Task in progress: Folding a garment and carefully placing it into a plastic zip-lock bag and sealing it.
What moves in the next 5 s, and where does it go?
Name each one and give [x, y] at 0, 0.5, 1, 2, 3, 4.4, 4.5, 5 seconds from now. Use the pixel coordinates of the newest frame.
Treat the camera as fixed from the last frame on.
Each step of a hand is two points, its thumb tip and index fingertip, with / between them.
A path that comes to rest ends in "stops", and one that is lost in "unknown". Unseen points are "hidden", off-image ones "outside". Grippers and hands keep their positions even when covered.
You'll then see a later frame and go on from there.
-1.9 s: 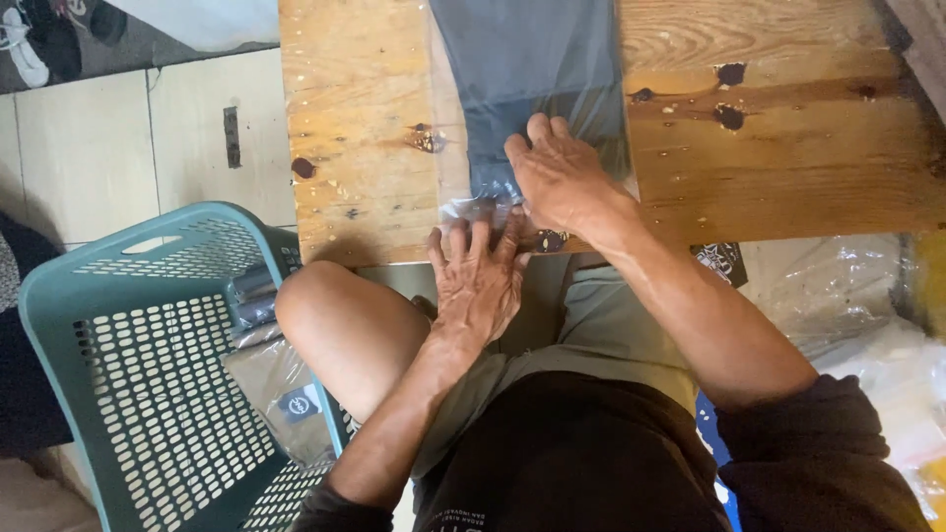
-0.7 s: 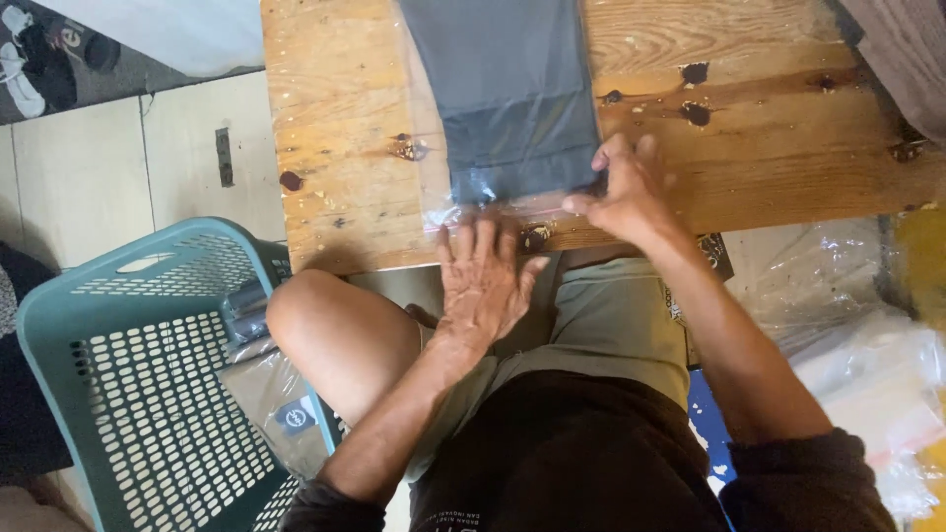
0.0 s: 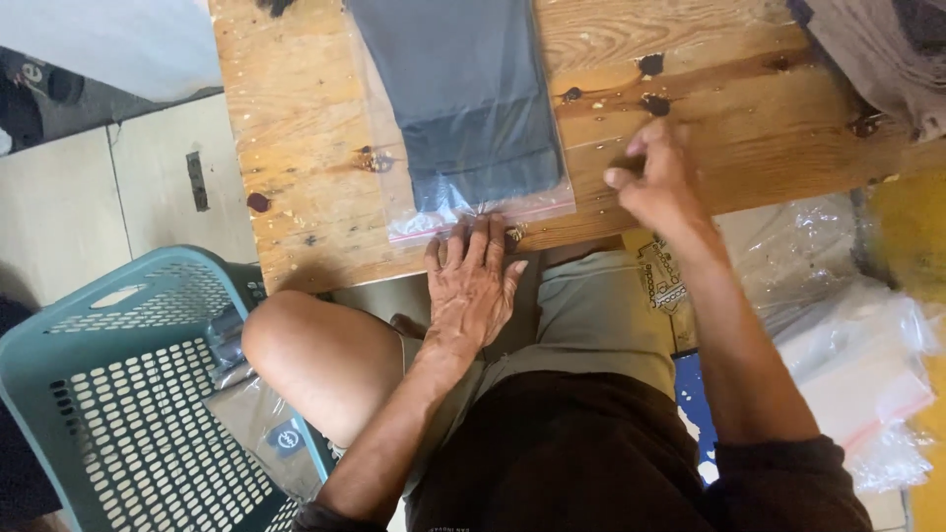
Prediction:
clear zip-lock bag with folded dark grey garment: [455, 92] [460, 92] [465, 91] [476, 140] [474, 147] [478, 159] [477, 162] [465, 167]
left hand: [521, 265]/[498, 218] [509, 260]/[489, 217] [432, 263]/[406, 231] [424, 297]/[402, 298] [449, 277]/[426, 284] [428, 283]/[442, 301] [414, 291]/[430, 280] [397, 239]/[380, 246]
right hand: [611, 181]/[633, 154] [558, 199]/[585, 183] [554, 198]/[585, 181] [586, 256]/[622, 249] [553, 252]/[575, 251] [587, 255]/[585, 263] [585, 267]/[581, 270] [573, 116]/[562, 127]

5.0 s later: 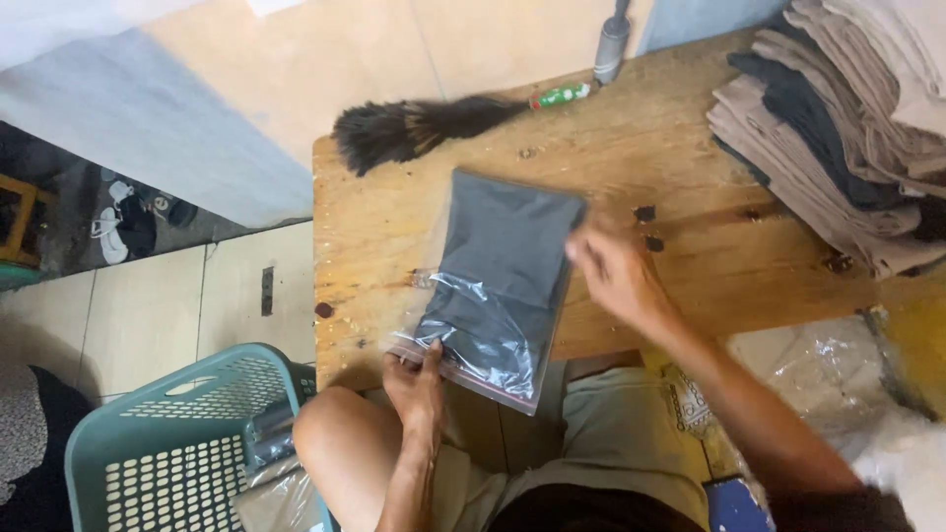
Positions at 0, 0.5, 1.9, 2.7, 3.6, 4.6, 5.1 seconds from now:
clear zip-lock bag with folded dark grey garment: [495, 284] [491, 277] [520, 266] [524, 269] [534, 263] [535, 259] [539, 257]
feather duster with green handle: [451, 121] [441, 128] [481, 138] stops
left hand: [435, 340]/[420, 345] [425, 323]/[413, 331] [589, 364]/[581, 348] [589, 348]/[587, 334] [600, 350]/[590, 328] [564, 320]/[550, 305] [576, 331]/[562, 308]
right hand: [580, 248]/[572, 255] [535, 138]/[523, 102] [652, 307]/[648, 293] [612, 336]/[638, 321] [605, 338]/[625, 327] [602, 345]/[622, 334] [692, 385]/[696, 385]

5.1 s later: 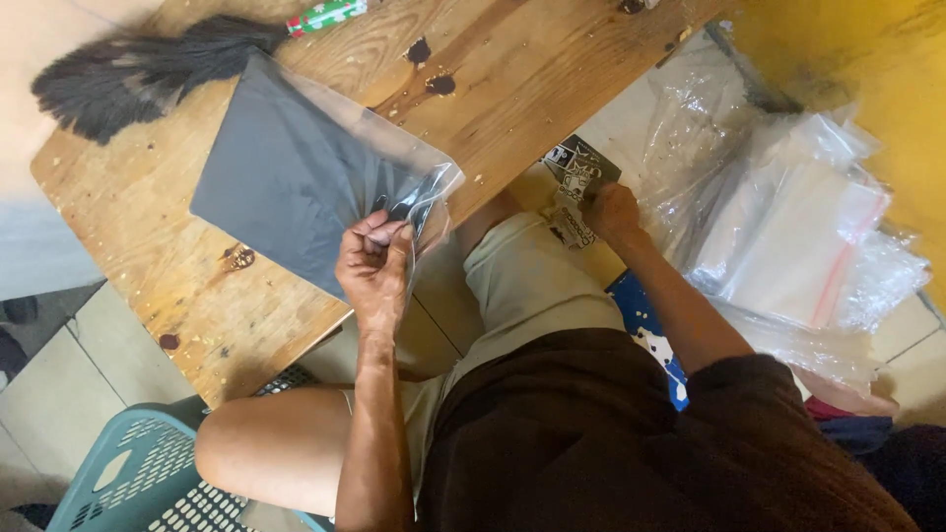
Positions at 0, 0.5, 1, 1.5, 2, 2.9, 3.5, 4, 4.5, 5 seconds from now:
clear zip-lock bag with folded dark grey garment: [318, 174] [323, 177] [317, 182] [300, 201] [259, 217] [273, 211] [253, 218] [257, 218] [266, 214] [298, 205]
white Crocodile brand label: hidden hidden [459, 269] [287, 331] [257, 311] [146, 334] outside [23, 341] [69, 331] [105, 302]
left hand: [407, 229]/[382, 213] [411, 230]/[386, 212] [413, 233]/[396, 213] [403, 246]/[404, 242] [376, 262]/[387, 250] [364, 266]/[377, 271] [353, 279]/[370, 266] [335, 275]/[353, 267] [369, 282]/[383, 269] [317, 248]/[303, 221]
right hand: [580, 199]/[586, 196] [567, 223]/[576, 218] [527, 237]/[546, 214] [457, 260]/[452, 232] [451, 230]/[452, 210] [405, 236]/[401, 213] [355, 253]/[354, 252] [356, 240]/[344, 212] [363, 245]/[350, 227] [376, 246]/[360, 211]

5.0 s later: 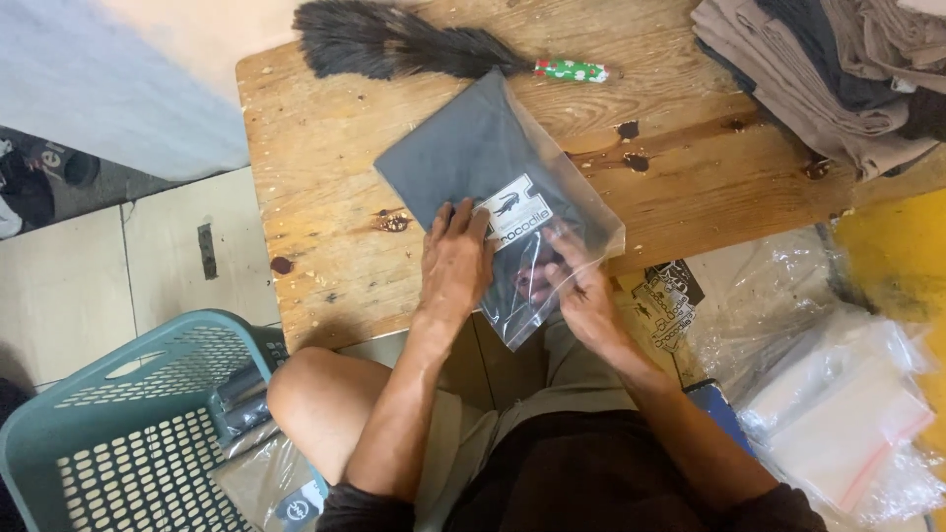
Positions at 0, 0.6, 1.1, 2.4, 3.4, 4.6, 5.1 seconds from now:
clear zip-lock bag with folded dark grey garment: [497, 201] [506, 203] [505, 205] [482, 172] stops
white Crocodile brand label: [513, 211] [479, 173] stops
left hand: [493, 244]/[489, 216] [500, 253]/[484, 201] [500, 324]/[463, 320] [454, 297]/[421, 274] [584, 305]/[579, 266] [589, 311]/[578, 274] [523, 305]/[500, 276]
right hand: [547, 264]/[542, 230] [688, 263]/[612, 259] [637, 239]/[646, 223] [590, 240]/[598, 229] [581, 242]/[595, 225] [562, 255]/[588, 227] [564, 253]/[590, 225]

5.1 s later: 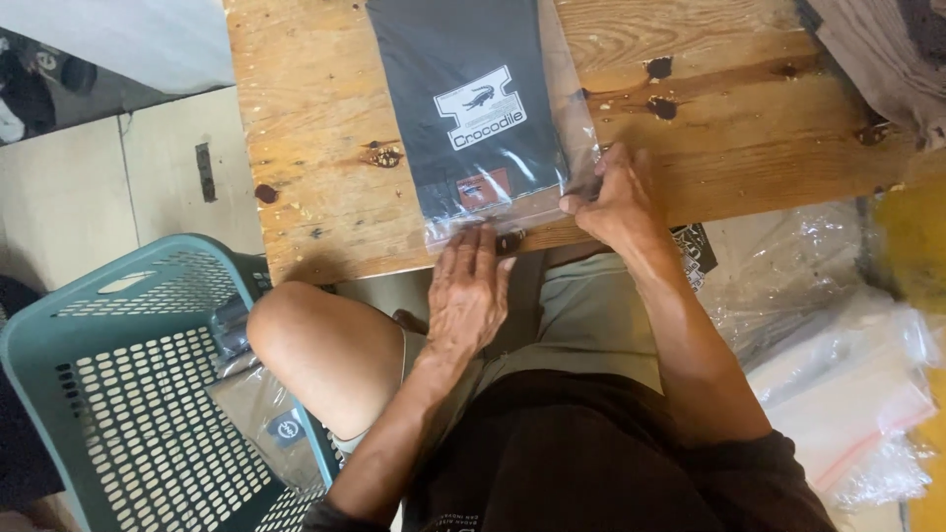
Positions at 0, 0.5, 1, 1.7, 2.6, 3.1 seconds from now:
left hand: [511, 259]/[490, 226] [481, 263]/[465, 237] [483, 263]/[470, 233] [494, 263]/[482, 231] [493, 262]/[494, 226] [498, 257]/[500, 226]
right hand: [565, 206]/[598, 178] [566, 207]/[599, 177] [565, 206]/[598, 175] [563, 209]/[561, 196] [548, 211]/[568, 191] [544, 223]/[566, 194]

